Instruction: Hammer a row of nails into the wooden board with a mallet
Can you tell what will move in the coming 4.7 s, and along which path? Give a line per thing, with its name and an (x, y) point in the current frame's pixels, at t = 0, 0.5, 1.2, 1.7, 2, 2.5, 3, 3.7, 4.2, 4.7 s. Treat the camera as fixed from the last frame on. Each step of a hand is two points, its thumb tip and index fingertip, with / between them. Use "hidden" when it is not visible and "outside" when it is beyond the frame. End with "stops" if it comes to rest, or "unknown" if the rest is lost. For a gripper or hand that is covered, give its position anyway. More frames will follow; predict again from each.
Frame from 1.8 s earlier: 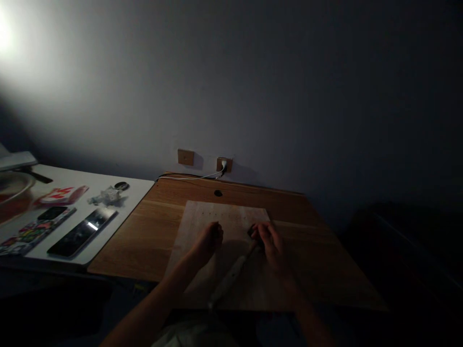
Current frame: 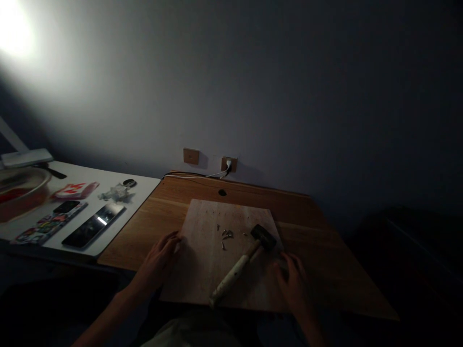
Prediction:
light wooden board: (228, 249) (203, 240) (172, 234) (189, 237) (212, 246) (227, 253) stops
black-headed mallet with pale handle: (246, 258) (246, 258) (246, 258) (246, 258) (246, 258) (244, 265) (266, 272) (283, 263) stops
left hand: (177, 250)/(181, 242) (161, 233)/(160, 225) (130, 223)/(128, 219) (143, 239)/(154, 236) (168, 249)/(177, 246) (211, 244)/(214, 240) (213, 253)/(216, 251) (218, 231)/(219, 235) (248, 220)/(255, 217) (251, 220)/(254, 224)
right hand: (277, 262)/(278, 254) (244, 259)/(244, 251) (216, 261)/(212, 248) (234, 255)/(231, 248) (264, 258)/(262, 256) (246, 267)/(244, 256) (261, 267)/(263, 260) (278, 259)/(280, 248) stops

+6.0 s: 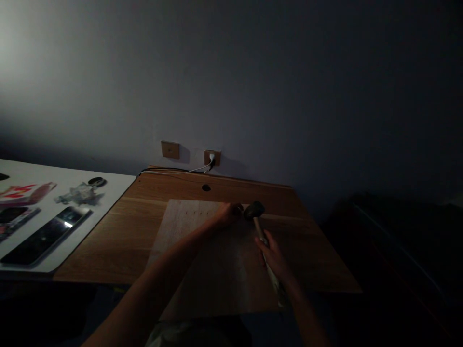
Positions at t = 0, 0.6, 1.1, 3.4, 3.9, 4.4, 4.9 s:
black-headed mallet with pale handle: (264, 243) (259, 238) (262, 248) (248, 239) (256, 255) stops
left hand: (237, 217)/(241, 213) (238, 217)/(242, 209) (215, 232)/(214, 228) (229, 215)/(234, 206) (208, 234)/(208, 230) (213, 226)/(217, 229) (219, 212)/(221, 217)
right hand: (255, 236)/(255, 232) (252, 233)/(251, 224) (254, 242)/(255, 233) (241, 233)/(242, 223) (250, 252)/(249, 241) stops

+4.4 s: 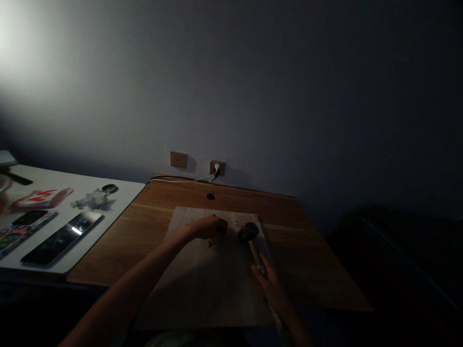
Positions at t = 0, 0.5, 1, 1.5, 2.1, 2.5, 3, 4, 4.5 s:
black-headed mallet with pale handle: (260, 267) (260, 268) (260, 267) (260, 267) (259, 266) (259, 265) (248, 244) (253, 265) (253, 266)
left hand: (218, 234)/(222, 238) (223, 220)/(225, 225) (224, 219)/(227, 224) (224, 221)/(227, 225) (224, 223)/(229, 223) (223, 224)/(230, 221) (225, 225)/(231, 213) (223, 241)/(226, 239) (215, 220)/(220, 218)

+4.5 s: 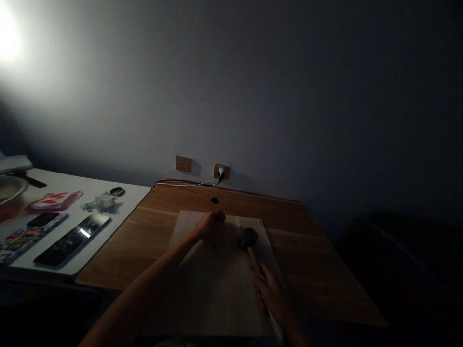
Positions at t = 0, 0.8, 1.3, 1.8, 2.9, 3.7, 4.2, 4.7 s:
black-headed mallet with pale handle: (258, 273) (256, 271) (245, 248) (242, 250) (254, 273) stops
left hand: (219, 224)/(225, 222) (220, 227)/(226, 224) (222, 228)/(228, 220) (224, 229)/(228, 219) (220, 234)/(224, 226) (213, 220)/(218, 219) (211, 226)/(217, 225) (213, 226)/(218, 226)
right hand: (253, 270)/(254, 262) (247, 265)/(248, 262) (234, 243)/(235, 241) (232, 244)/(233, 243) (245, 269)/(248, 261) stops

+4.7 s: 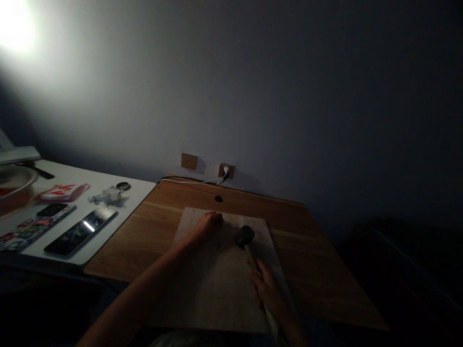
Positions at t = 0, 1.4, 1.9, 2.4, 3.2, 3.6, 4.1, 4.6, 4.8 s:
black-headed mallet with pale handle: (256, 271) (245, 254) (253, 267) (253, 268) (253, 267) (253, 267) (237, 245) (231, 247) (231, 247)
left hand: (217, 224)/(221, 224) (215, 232)/(220, 226) (218, 243)/(218, 246) (213, 248)/(216, 252) (208, 223)/(215, 222) (210, 223)/(216, 223) (211, 222)/(217, 219) (211, 224)/(216, 213) (210, 224)/(215, 213)
right hand: (249, 268)/(252, 260) (236, 249)/(238, 245) (244, 261)/(248, 254) (244, 261)/(245, 254) (243, 261)/(244, 256) (243, 262)/(245, 255) (226, 240)/(227, 240) (222, 241)/(224, 240) (221, 241)/(223, 240)

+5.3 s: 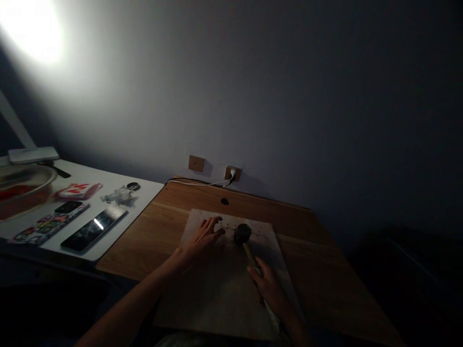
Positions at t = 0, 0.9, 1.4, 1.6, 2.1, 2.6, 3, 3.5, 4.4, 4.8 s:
black-headed mallet with pale handle: (255, 268) (257, 273) (258, 273) (258, 272) (258, 273) (258, 272) (254, 268) (235, 241) (248, 269) (249, 273)
left hand: (221, 247)/(224, 235) (212, 258)/(221, 253) (219, 257)/(219, 259) (223, 255)/(222, 258) (213, 220)/(218, 220) (210, 224)/(216, 224) (210, 225)/(218, 220) (211, 225)/(216, 217) (210, 251)/(212, 253) (203, 222)/(205, 227)
right hand: (247, 264)/(248, 258) (247, 267)/(246, 263) (247, 267)/(247, 263) (247, 267)/(247, 264) (248, 268)/(248, 265) (248, 268)/(247, 264) (244, 264)/(245, 260) (225, 239)/(225, 238) (238, 265)/(239, 260) (240, 270)/(241, 262)

